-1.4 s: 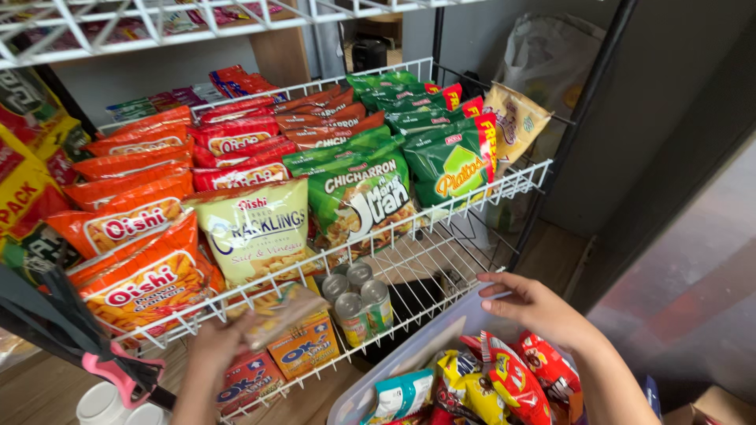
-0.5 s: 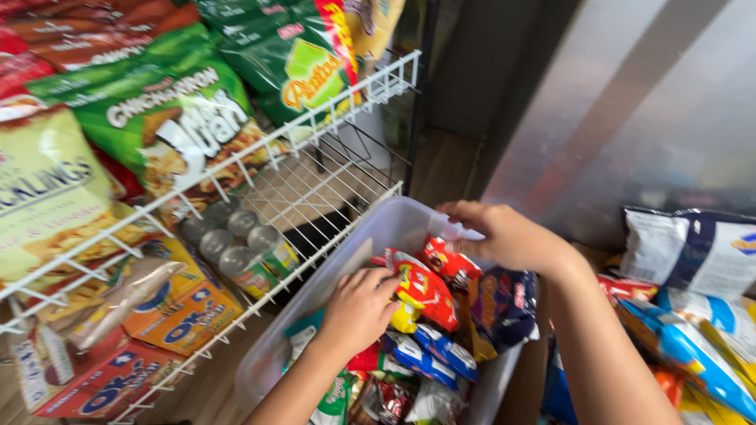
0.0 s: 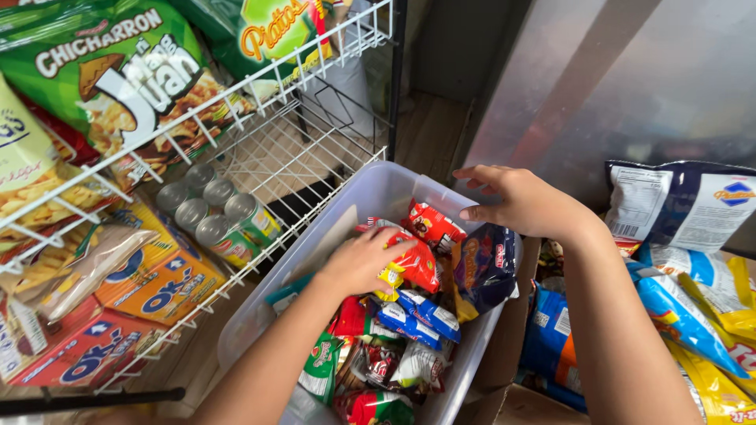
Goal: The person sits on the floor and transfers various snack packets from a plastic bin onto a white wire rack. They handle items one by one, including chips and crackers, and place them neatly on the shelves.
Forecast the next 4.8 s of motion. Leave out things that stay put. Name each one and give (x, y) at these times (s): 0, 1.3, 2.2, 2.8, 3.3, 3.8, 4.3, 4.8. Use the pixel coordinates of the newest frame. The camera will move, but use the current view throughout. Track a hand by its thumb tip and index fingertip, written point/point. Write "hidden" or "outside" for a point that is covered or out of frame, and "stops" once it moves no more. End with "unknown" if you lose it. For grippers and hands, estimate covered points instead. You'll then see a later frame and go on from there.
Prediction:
brown Mang Juan Chik'n Skin packet: hidden (317, 355) (328, 356) (278, 262) (273, 234) (288, 232) (329, 147) (417, 64)
small teal snack packet: (289, 295) (305, 281) (282, 286) (252, 306) (266, 295) stops
left hand: (388, 297)/(416, 240) (289, 295)/(291, 274) (277, 285)/(272, 263) (245, 248)/(253, 242) (252, 238)/(262, 217) (274, 267)/(240, 206) (298, 132)/(300, 112) outside
right hand: (465, 217)/(460, 173) (347, 357)/(350, 357) (349, 337)/(350, 335) (323, 270)/(321, 259) (301, 290)/(299, 265) (307, 234)/(303, 208) (344, 156)/(337, 113) (431, 73)/(448, 33)

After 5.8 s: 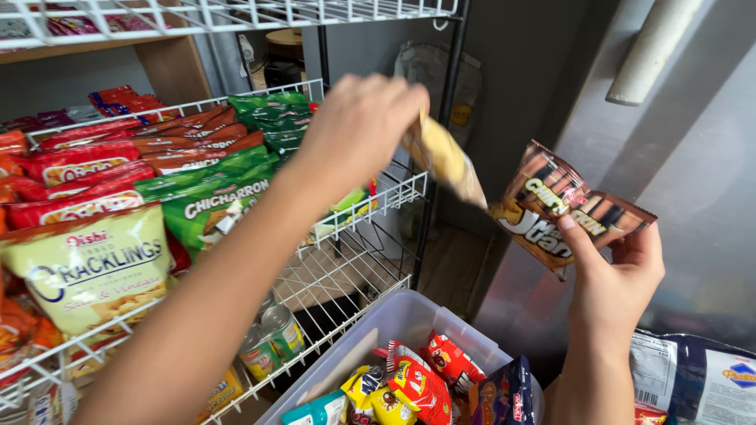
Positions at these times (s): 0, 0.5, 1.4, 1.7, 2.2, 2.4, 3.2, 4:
brown Mang Juan Chik'n Skin packet: (558, 213) (437, 144) (400, 145) (400, 157) (401, 113) (393, 123) (385, 161) (390, 150)
beige Potato Fries packet: (444, 159) (384, 363) hidden hidden hidden hidden hidden (342, 361)
left hand: (402, 118)/(411, 111) (348, 338)/(355, 322) (319, 371)/(327, 354) (326, 372)/(330, 358) (332, 376)/(335, 361) (330, 376)/(333, 360) (335, 384)/(343, 367) (332, 358)/(351, 341)
right hand: (566, 218)/(600, 203) (452, 142)/(472, 141) (418, 138)/(412, 118) (396, 165)/(400, 125) (402, 127)/(407, 79) (396, 136)/(398, 91) (390, 165)/(374, 139) (390, 153)/(378, 124)

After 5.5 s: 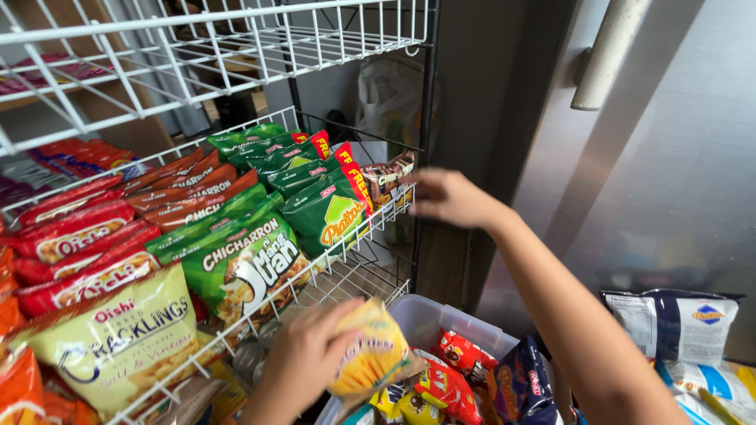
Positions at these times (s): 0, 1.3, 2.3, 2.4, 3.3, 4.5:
beige Potato Fries packet: (371, 352) (409, 103) (347, 149) (350, 152) (366, 160) hidden
small teal snack packet: hidden hidden hidden hidden outside (374, 423)
left hand: (356, 335)/(356, 298) (367, 194)/(339, 145) (360, 215)/(335, 172) (360, 216)/(335, 173) (397, 235)/(385, 190) outside
right hand: (414, 214)/(401, 186) (446, 113)/(453, 105) (352, 148)/(367, 145) (359, 146)/(371, 138) (444, 239)/(441, 226) outside

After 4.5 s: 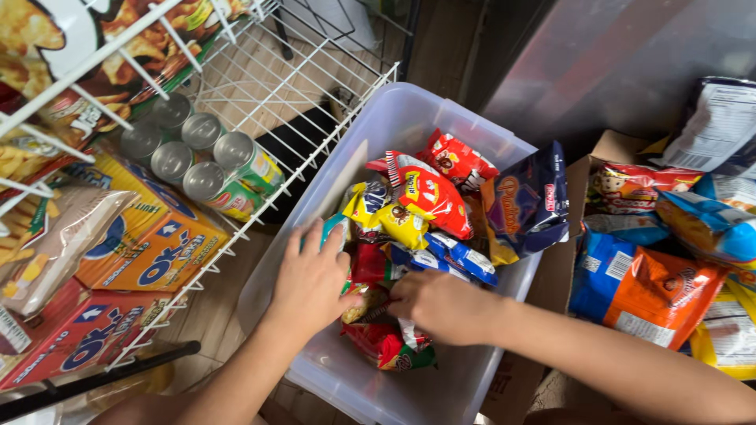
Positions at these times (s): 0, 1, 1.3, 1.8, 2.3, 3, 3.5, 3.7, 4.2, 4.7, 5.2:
green Oishi Potato Fries packet: hidden (316, 285) (315, 287) (354, 286) (533, 161) (665, 124) (720, 113) (663, 158) (447, 370) (285, 391) (285, 391)
small Oishi Cracklings packet: hidden hidden hidden hidden hidden (334, 213) (317, 258) (293, 228) (262, 174) (329, 173) (360, 208)
small teal snack packet: (337, 234) (323, 322) (323, 322) (323, 322) (323, 322) (323, 322) (323, 322) (323, 322) (323, 322) (323, 322) hidden
left hand: (358, 304)/(337, 259) (313, 280)/(316, 259) (340, 262)/(334, 236) (369, 201)/(362, 187) (362, 158)/(351, 156) (331, 234)/(333, 236) (281, 261)/(276, 267) (251, 253)/(242, 250) (220, 220)/(225, 202) (273, 228)/(284, 218) (348, 218)/(334, 181)
right hand: (420, 323)/(396, 312) (347, 306)/(339, 244) (349, 275)/(341, 221) (377, 234)/(370, 173) (528, 135)/(520, 114) (609, 113)/(608, 84) (636, 103)/(661, 72) (571, 145)/(597, 107) (387, 316)/(385, 279) (412, 207)/(420, 139) (394, 202)/(383, 145)

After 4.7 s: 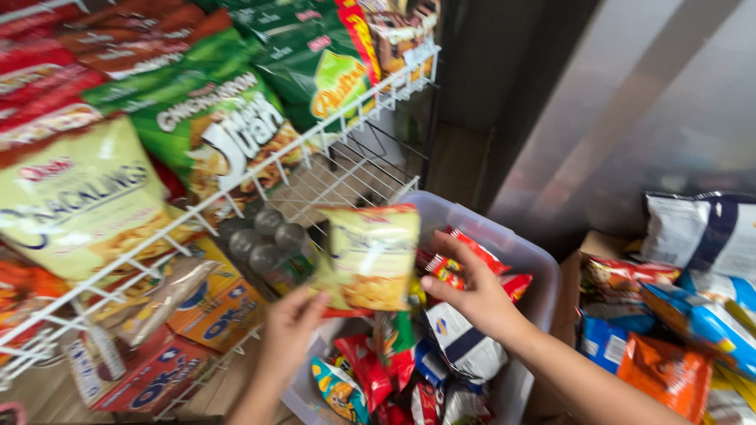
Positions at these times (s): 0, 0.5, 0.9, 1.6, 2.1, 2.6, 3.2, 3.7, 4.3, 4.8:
beige Potato Fries packet: hidden outside outside outside (379, 9) outside outside outside hidden hidden
small Oishi Cracklings packet: (367, 260) (388, 283) (416, 233) (516, 3) outside outside outside (364, 3) (386, 4) outside
left hand: (322, 300)/(330, 292) (382, 287)/(373, 262) (405, 238)/(401, 218) outside (362, 8)/(368, 7) (342, 5)/outside (334, 11)/(349, 6) (332, 15)/(343, 7) outside (432, 53)/(425, 33)
right hand: (428, 285)/(435, 237) (414, 278)/(409, 239) (449, 225)/(451, 181) (534, 32)/(570, 22) outside outside outside (380, 10)/outside (411, 8)/outside (428, 132)/(422, 117)

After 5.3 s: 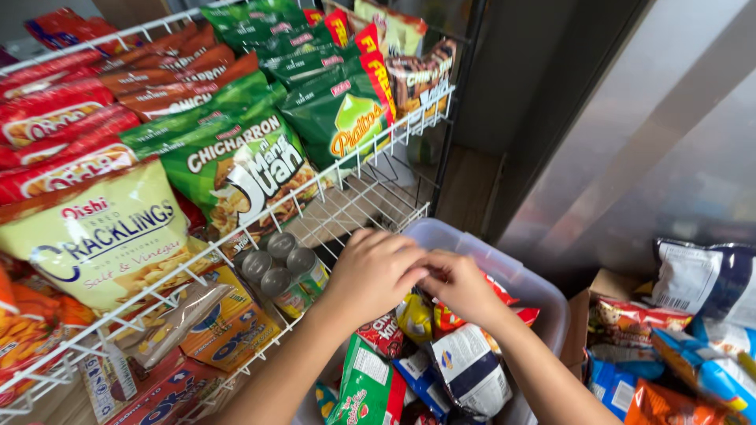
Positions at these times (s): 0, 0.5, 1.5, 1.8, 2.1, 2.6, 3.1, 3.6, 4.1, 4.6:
green Oishi Potato Fries packet: (369, 387) (369, 387) (406, 342) (440, 311) (489, 314) (571, 302) (556, 300) (542, 301) (539, 297) (534, 302)
green and red Potato Fries packet: hidden hidden (389, 398) (389, 398) (389, 398) (389, 398) (416, 352) (361, 396) (398, 396) (398, 396)
left hand: (423, 274)/(420, 258) (367, 322)/(372, 311) (392, 319)/(373, 267) (423, 309)/(420, 284) (457, 314)/(452, 281) (367, 372)/(380, 349) (402, 333)/(396, 326) (350, 352)/(353, 339) (399, 335)/(401, 332) (403, 355)/(398, 337)
right hand: (420, 280)/(415, 268) (380, 356)/(371, 330) (428, 351)/(414, 321) (486, 332)/(485, 275) (499, 326)/(501, 302) (574, 312)/(579, 292) (559, 308)/(563, 290) (552, 307)/(553, 295) (545, 307)/(545, 292) (538, 309)/(539, 293)

